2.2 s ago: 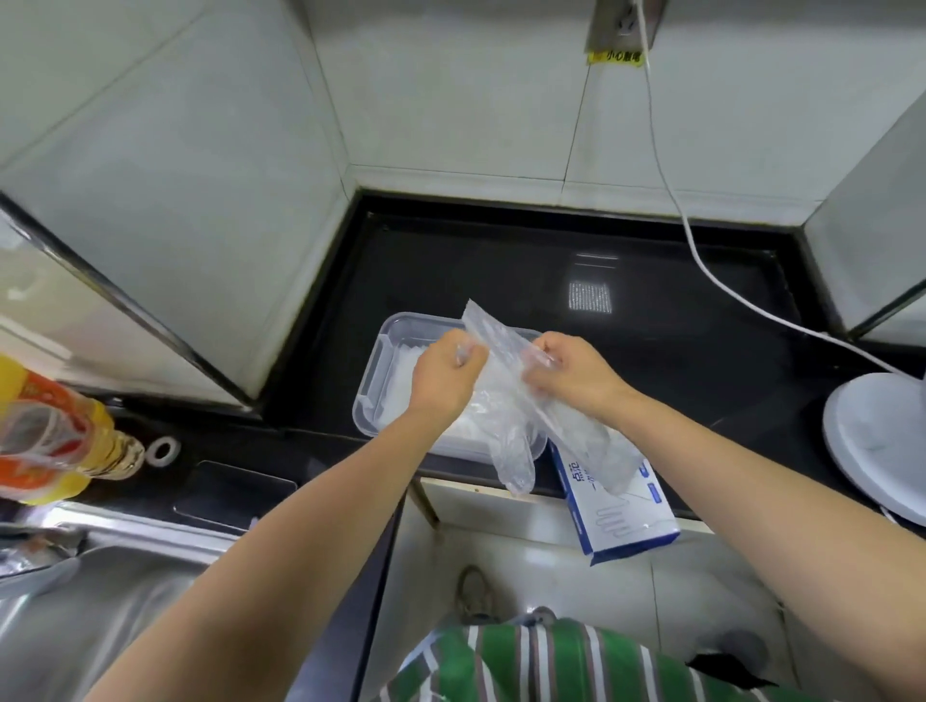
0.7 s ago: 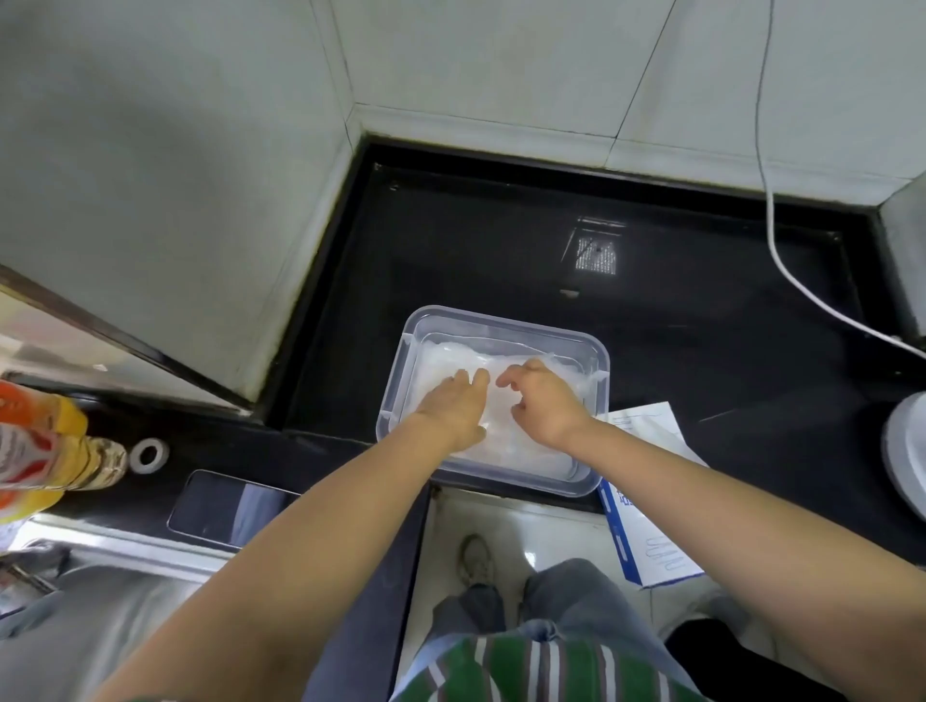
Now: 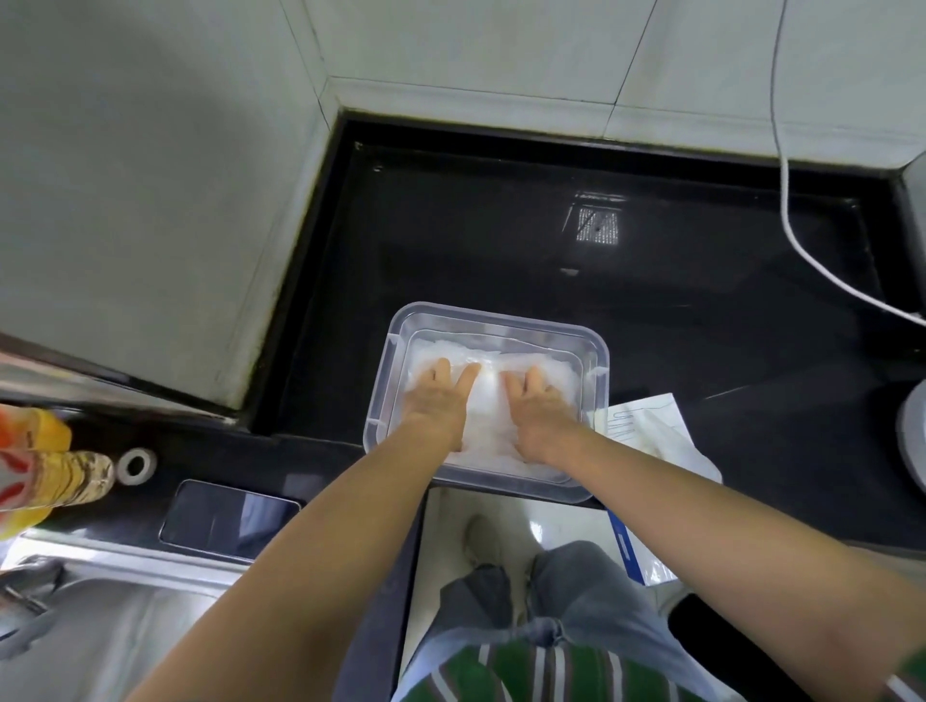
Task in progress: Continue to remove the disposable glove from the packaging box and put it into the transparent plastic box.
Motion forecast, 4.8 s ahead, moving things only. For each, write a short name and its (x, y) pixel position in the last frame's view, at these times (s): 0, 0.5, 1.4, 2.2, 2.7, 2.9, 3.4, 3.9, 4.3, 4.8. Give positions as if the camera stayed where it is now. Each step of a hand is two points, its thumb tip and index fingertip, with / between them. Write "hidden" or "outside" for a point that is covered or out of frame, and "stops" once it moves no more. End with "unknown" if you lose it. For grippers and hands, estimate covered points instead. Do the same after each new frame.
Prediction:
white and blue glove box: (658, 463) (658, 463) (640, 478) (655, 484) stops
clear disposable glove: (489, 405) (545, 450) (545, 450) hidden hidden hidden hidden hidden hidden hidden
clear disposable glove: hidden (679, 482) (771, 479) (648, 479) (521, 447) (510, 439) (479, 419) (485, 405) (485, 404) (533, 467)
left hand: (459, 440)/(471, 360) (516, 364)/(512, 345) (637, 493)/(634, 472) (551, 350)/(557, 369) (449, 339)/(447, 345) (427, 341)/(424, 350) (441, 367)/(440, 318) (457, 431)/(461, 360) (450, 439)/(461, 359) (506, 388)/(498, 378)
right hand: (526, 443)/(508, 372) (569, 349)/(575, 364) (786, 401)/(765, 422) (631, 410)/(637, 421) (547, 397)/(539, 358) (538, 337)/(523, 345) (499, 412)/(494, 369) (500, 454)/(501, 362) (514, 440)/(500, 363) (574, 369)/(566, 375)

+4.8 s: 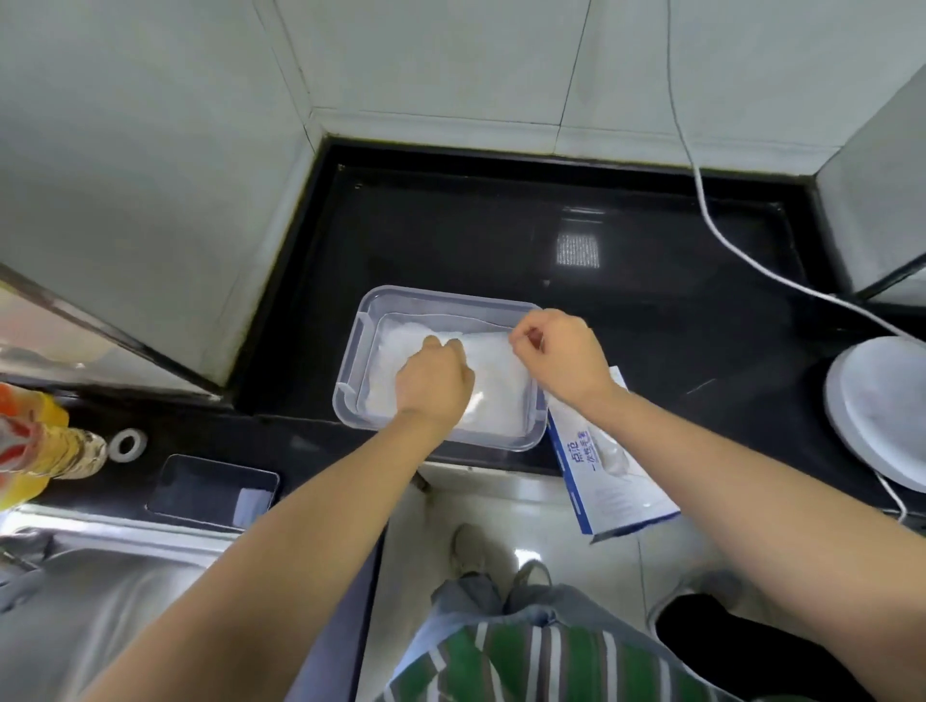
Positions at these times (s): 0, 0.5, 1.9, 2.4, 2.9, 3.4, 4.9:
white and blue glove box: (608, 460) (596, 451) (595, 446) (599, 455) (612, 455) stops
clear disposable glove: hidden hidden (626, 453) (651, 418) (609, 395) (506, 388) (445, 378)
left hand: (462, 357)/(457, 351) (593, 461)/(591, 441) (580, 476)/(580, 445) (598, 452)/(589, 458) (560, 361)/(555, 347) (457, 331)/(475, 337) (418, 406)/(420, 344)
right hand: (519, 335)/(514, 342) (611, 449)/(609, 447) (635, 425)/(643, 437) (678, 377)/(654, 372) (592, 367)/(579, 370) (491, 316)/(496, 314) (462, 416)/(456, 348)

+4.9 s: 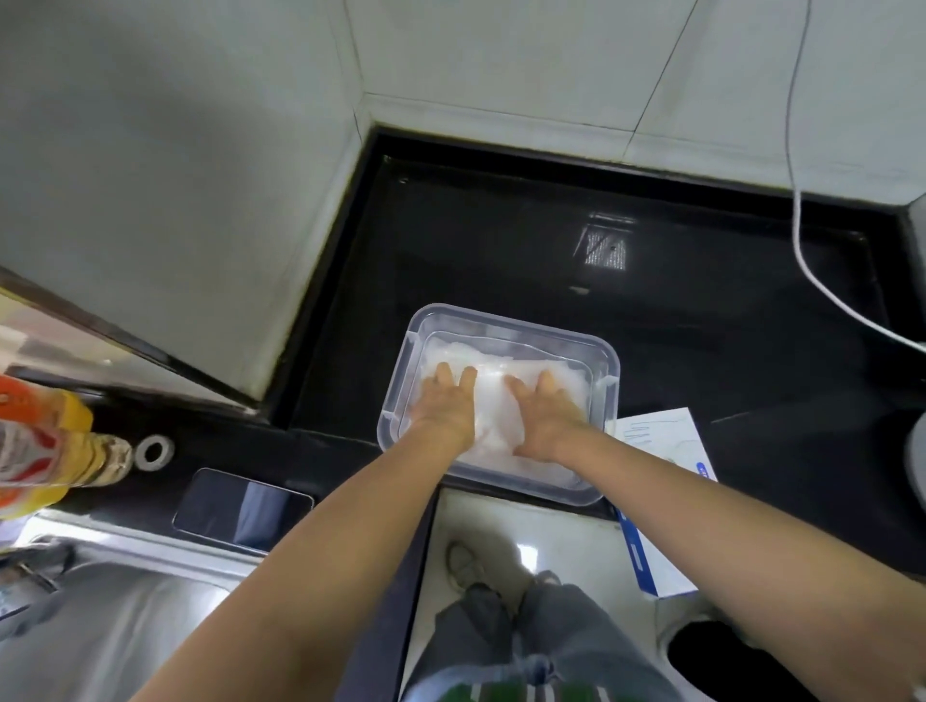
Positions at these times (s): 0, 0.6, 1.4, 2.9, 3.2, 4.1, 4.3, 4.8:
white and blue glove box: (667, 492) (667, 492) (650, 490) (648, 482) (666, 493) stops
clear disposable glove: (495, 405) (500, 406) (528, 451) (528, 451) (528, 451) (528, 451) (528, 451) hidden
clear disposable glove: hidden hidden hidden (756, 495) (751, 525) (714, 511) (695, 517) (556, 428)
left hand: (464, 432)/(468, 365) (468, 427)/(474, 369) (657, 510)/(646, 486) (659, 520)/(642, 486) (728, 444)/(721, 478) (762, 479)/(730, 455) (687, 445)/(676, 455) (503, 359)/(505, 378)
right hand: (510, 447)/(507, 371) (516, 444)/(512, 371) (677, 505)/(694, 527) (806, 430)/(788, 429) (732, 483)/(735, 453) (720, 453)/(713, 402) (703, 487)/(685, 472) (600, 402)/(618, 378)

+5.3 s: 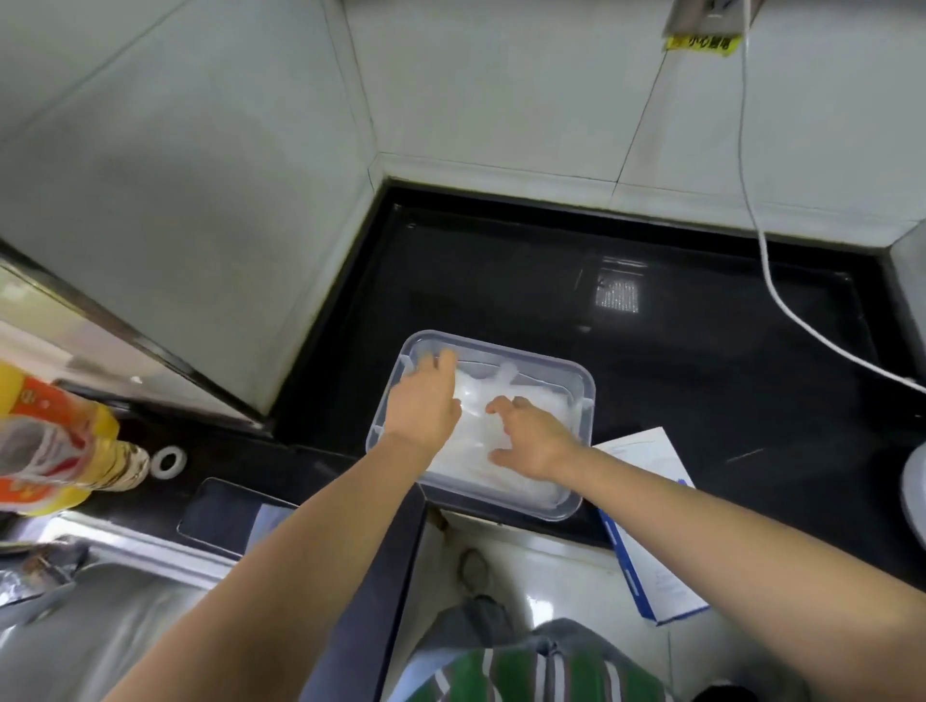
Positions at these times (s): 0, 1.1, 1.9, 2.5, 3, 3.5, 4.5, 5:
white and blue glove box: (658, 524) (658, 524) (658, 524) (631, 515) (635, 520) (638, 528) (651, 533) (651, 533)
clear disposable glove: hidden hidden hidden (651, 518) (658, 526) (708, 489) (567, 440) (547, 442)
left hand: (450, 390)/(447, 355) (462, 466)/(468, 392) (620, 431)/(617, 441) (630, 537)/(627, 479) (638, 564)/(621, 481) (645, 531)/(628, 507) (531, 415)/(525, 433) (536, 407)/(526, 401)
right hand: (486, 446)/(484, 402) (503, 465)/(497, 403) (631, 449)/(646, 467) (658, 539)/(673, 546) (655, 532)/(668, 535) (698, 476)/(697, 456) (601, 389)/(597, 383) (564, 376)/(548, 380)

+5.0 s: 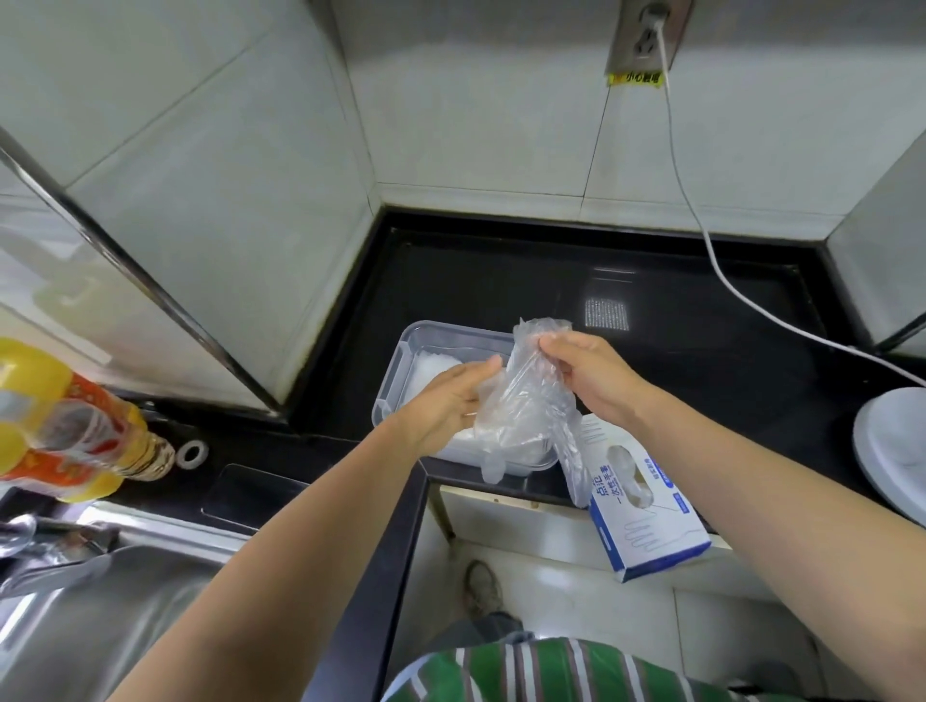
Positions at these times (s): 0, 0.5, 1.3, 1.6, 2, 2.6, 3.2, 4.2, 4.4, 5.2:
clear disposable glove: (528, 398) (507, 385) (485, 370) (482, 374) (457, 383) (472, 382) (505, 403) stops
clear disposable glove: hidden hidden hidden hidden hidden hidden hidden (628, 475) (629, 472) (627, 429)
left hand: (514, 359)/(509, 368) (461, 341)/(451, 348) (434, 373)/(442, 366) (446, 363)/(428, 353) (434, 372)/(445, 337) (456, 440)/(459, 378) (497, 374)/(492, 366) (601, 490)/(598, 465) (603, 486)/(601, 457) (609, 493)/(605, 466)
right hand: (539, 342)/(526, 348) (519, 335)/(523, 349) (528, 350)/(543, 329) (489, 371)/(479, 365) (481, 428)/(473, 379) (496, 442)/(485, 379) (537, 362)/(535, 371) (626, 480)/(624, 472) (619, 463)/(633, 467) (649, 458)/(655, 465)

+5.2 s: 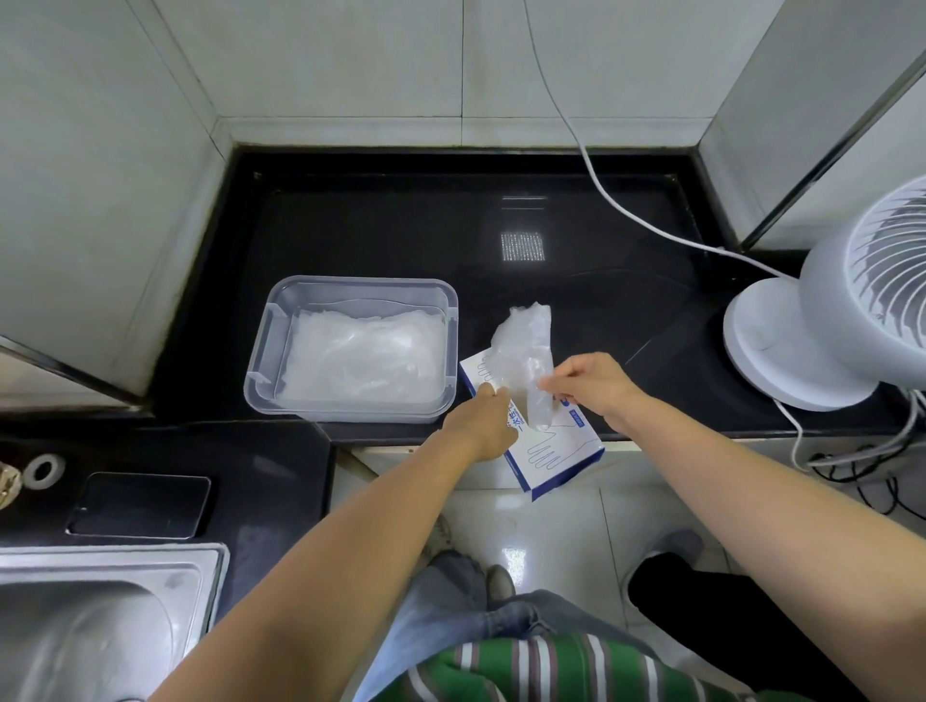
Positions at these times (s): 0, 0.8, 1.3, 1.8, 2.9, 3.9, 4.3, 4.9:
white and blue glove box: (534, 427) (535, 437) (520, 442) (531, 419) (541, 413) stops
clear disposable glove: (521, 359) (535, 350) (543, 360) (493, 280) (415, 376) (374, 353) (373, 363) (397, 371)
left hand: (511, 424)/(507, 399) (514, 386)/(510, 401) (504, 361)/(503, 371) (470, 318)/(465, 327) (337, 282)/(371, 301) (329, 340)/(333, 298) (358, 400)/(347, 332) (375, 324)/(374, 334)
right hand: (543, 384)/(549, 389) (541, 387)/(548, 386) (530, 436)/(522, 413) (556, 381)/(566, 365) (392, 339)/(373, 327) (371, 385)/(357, 335) (389, 402)/(375, 334) (389, 311)/(380, 315)

